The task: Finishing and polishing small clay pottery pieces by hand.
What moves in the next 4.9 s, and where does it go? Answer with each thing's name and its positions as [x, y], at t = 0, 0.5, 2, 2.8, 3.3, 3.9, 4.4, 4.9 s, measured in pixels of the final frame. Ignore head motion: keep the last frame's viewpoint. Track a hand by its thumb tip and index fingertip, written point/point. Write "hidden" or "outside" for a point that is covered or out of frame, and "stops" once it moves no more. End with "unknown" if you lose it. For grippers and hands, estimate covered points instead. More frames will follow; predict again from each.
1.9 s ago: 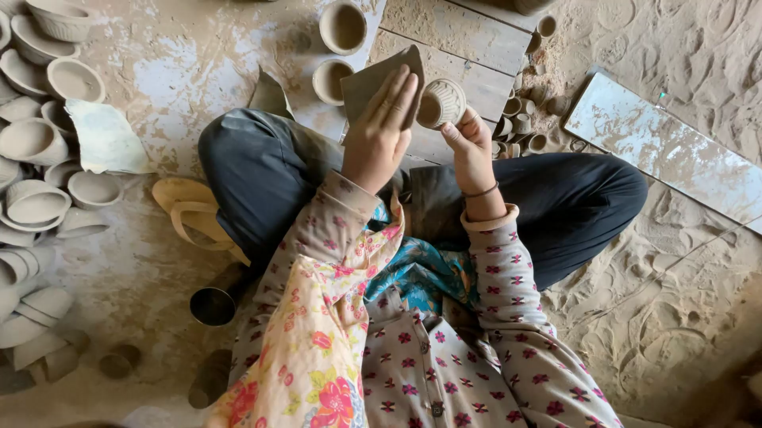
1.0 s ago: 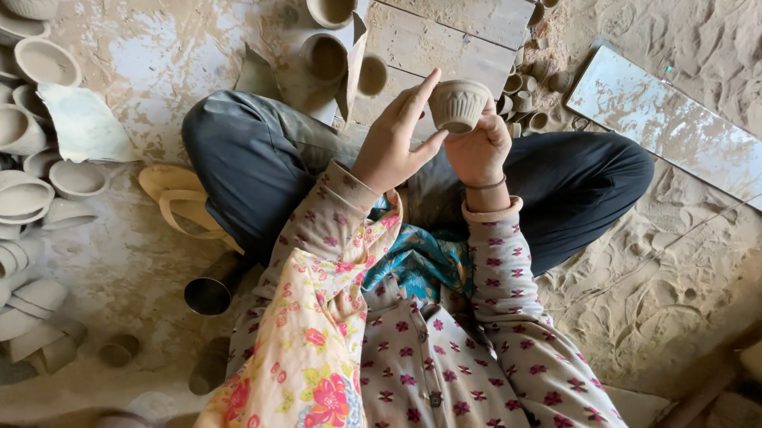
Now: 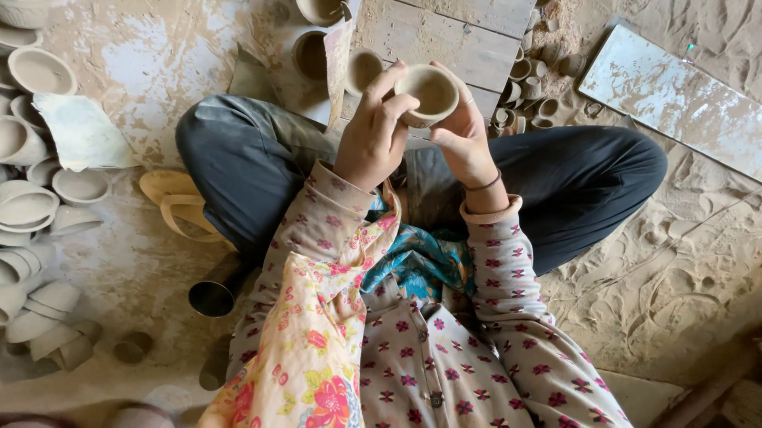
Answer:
small ribbed clay cup: [426, 95] [438, 106] [461, 115] [411, 118] [357, 213] [390, 153] [392, 131] [407, 127]
grey-green sandpaper sheet: [251, 76] [251, 76] hidden [281, 100] [334, 158] [383, 91] [341, 75] [379, 68]
left hand: [401, 115]/[410, 92] [409, 114]/[394, 58] [254, 90]/[227, 56] [251, 106]/[256, 80] [266, 197]/[238, 163] [350, 163]/[345, 130] [335, 123]/[324, 75] [368, 128]/[375, 91]
right hand: [430, 136]/[439, 67] [422, 131]/[455, 77] [499, 87]/[455, 94] [447, 100]/[402, 108] [406, 207]/[350, 191] [437, 138]/[390, 135] [428, 110]/[381, 97] [441, 102]/[402, 102]

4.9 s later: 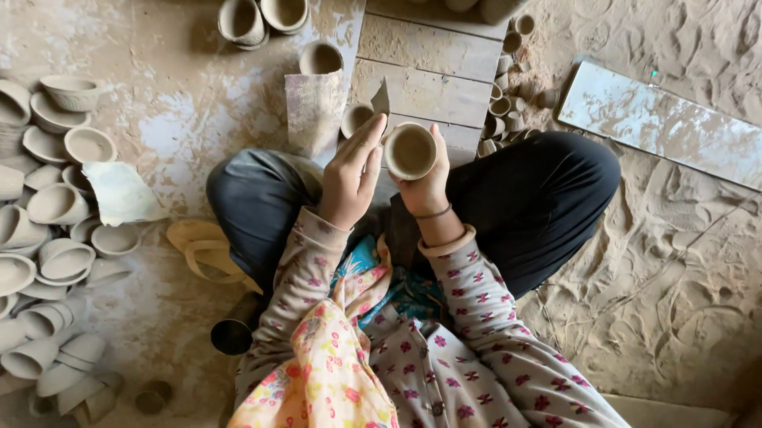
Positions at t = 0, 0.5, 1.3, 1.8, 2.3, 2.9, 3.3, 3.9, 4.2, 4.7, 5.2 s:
small ribbed clay cup: [411, 151] [422, 162] [427, 164] [421, 171] [402, 173] [403, 174] [431, 165] [422, 172] stops
grey-green sandpaper sheet: [381, 101] [398, 105] [395, 107] [401, 110] [404, 111] [398, 113] [370, 104] [395, 97] [398, 102] [413, 109] [403, 105]
left hand: [376, 148]/[379, 118] [417, 157]/[421, 126] [416, 153]/[419, 125] [417, 153]/[418, 128] [411, 148]/[418, 126] [403, 144]/[410, 122] [375, 130]/[379, 111] [411, 146]/[414, 118] [413, 156]/[416, 118] [423, 160]/[431, 131] [408, 150]/[416, 116]
right hand: [438, 127]/[404, 130] [428, 141]/[414, 130] [446, 141]/[426, 134] [443, 147]/[420, 144] [420, 141]/[400, 138] [420, 147]/[402, 143] [444, 133]/[415, 145] [432, 142]/[412, 136] [435, 144]/[416, 140] [426, 147]/[419, 134] [439, 144]/[417, 138]

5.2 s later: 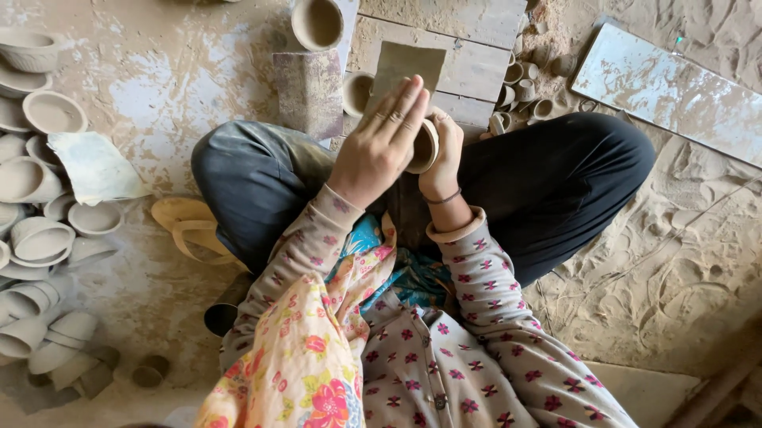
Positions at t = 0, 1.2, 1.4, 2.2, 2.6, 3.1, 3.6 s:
small ribbed clay cup: [424, 145] [449, 145] [450, 144] [437, 140] [430, 138] hidden hidden
grey-green sandpaper sheet: [407, 74] [361, 60] [360, 60] [428, 70] [372, 48] [377, 67] [376, 62]
left hand: [410, 126]/[422, 89] [374, 113]/[375, 68] [371, 113]/[373, 69] [440, 131]/[447, 89] [344, 89]/[357, 60] [373, 104]/[383, 73] [373, 99]/[382, 69]
right hand: [444, 118]/[419, 109] [456, 108]/[429, 125] [451, 110]/[429, 126] [429, 124]/[421, 111] [460, 97]/[433, 107] unknown

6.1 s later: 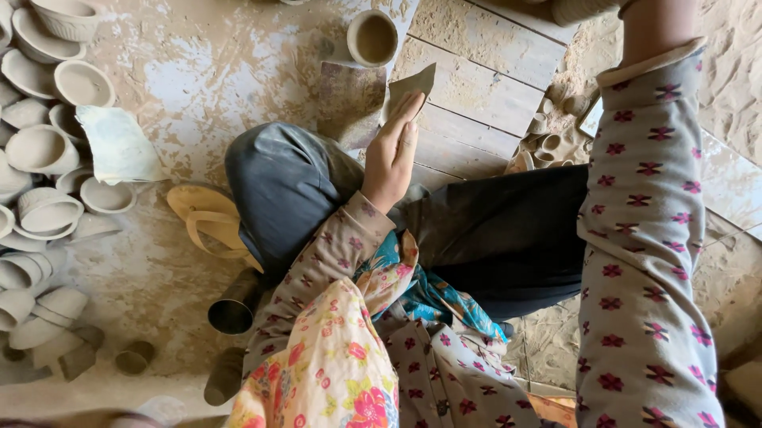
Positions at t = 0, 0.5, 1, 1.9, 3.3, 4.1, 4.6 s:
grey-green sandpaper sheet: [411, 90] [414, 94] [403, 92] [434, 128] [480, 93] [451, 132] [432, 129]
small ribbed clay cup: [391, 108] [391, 108] [391, 108] [391, 108] [390, 87] [431, 104] [444, 99]
left hand: [412, 122]/[419, 94] [418, 123]/[425, 96] [394, 106]/[406, 86] [261, 100]/[275, 94] [395, 114]/[394, 108] [378, 82]/[395, 101] [375, 82]/[416, 87]

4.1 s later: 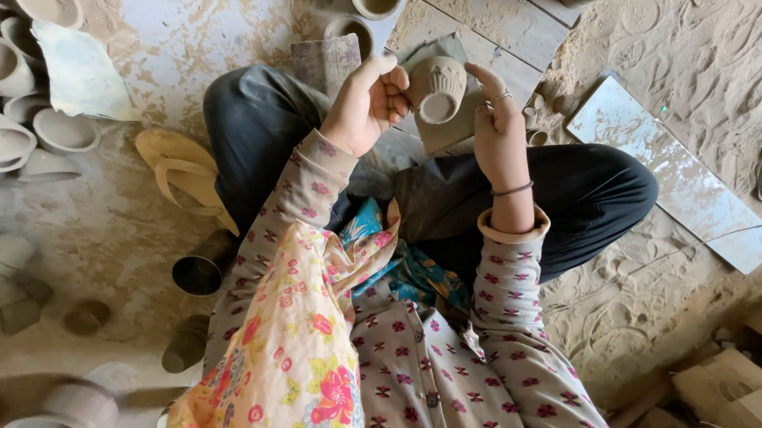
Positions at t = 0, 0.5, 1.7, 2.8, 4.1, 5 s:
grey-green sandpaper sheet: [450, 121] [432, 116] [472, 71] [464, 69] [463, 75] [456, 85]
small ribbed clay cup: [437, 89] [451, 86] [433, 62] hidden hidden hidden
small ribbed clay cup: [349, 33] [349, 33] [349, 33] [349, 33] [349, 33] [394, 60]
left hand: [386, 60]/[400, 82] [386, 57]/[425, 69] [396, 66]/[413, 71] unknown
right hand: [485, 109]/[474, 70] [480, 92]/[464, 81] [488, 92]/[492, 69] [481, 90]/[485, 72] [470, 95]/[482, 79] [462, 107]/[475, 85]

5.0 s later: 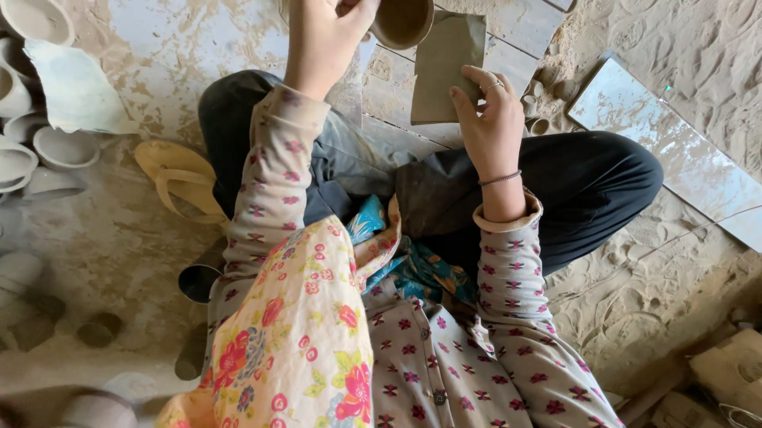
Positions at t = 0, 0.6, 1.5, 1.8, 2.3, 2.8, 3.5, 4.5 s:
grey-green sandpaper sheet: [448, 69] [451, 28] [463, 55] [454, 61] [453, 66] [447, 73] [428, 70] [469, 125]
small ribbed clay cup: [393, 48] [424, 67] [409, 22] hidden hidden hidden hidden hidden
small ribbed clay cup: hidden hidden hidden hidden hidden [370, 3] [481, 123] hidden
right hand: [456, 91]/[468, 68] [432, 116]/[465, 50] [456, 90]/[488, 50] [457, 94]/[477, 64] [455, 94]/[473, 69] [450, 95]/[467, 76] [532, 72]/[469, 95] [476, 98]/[444, 84]

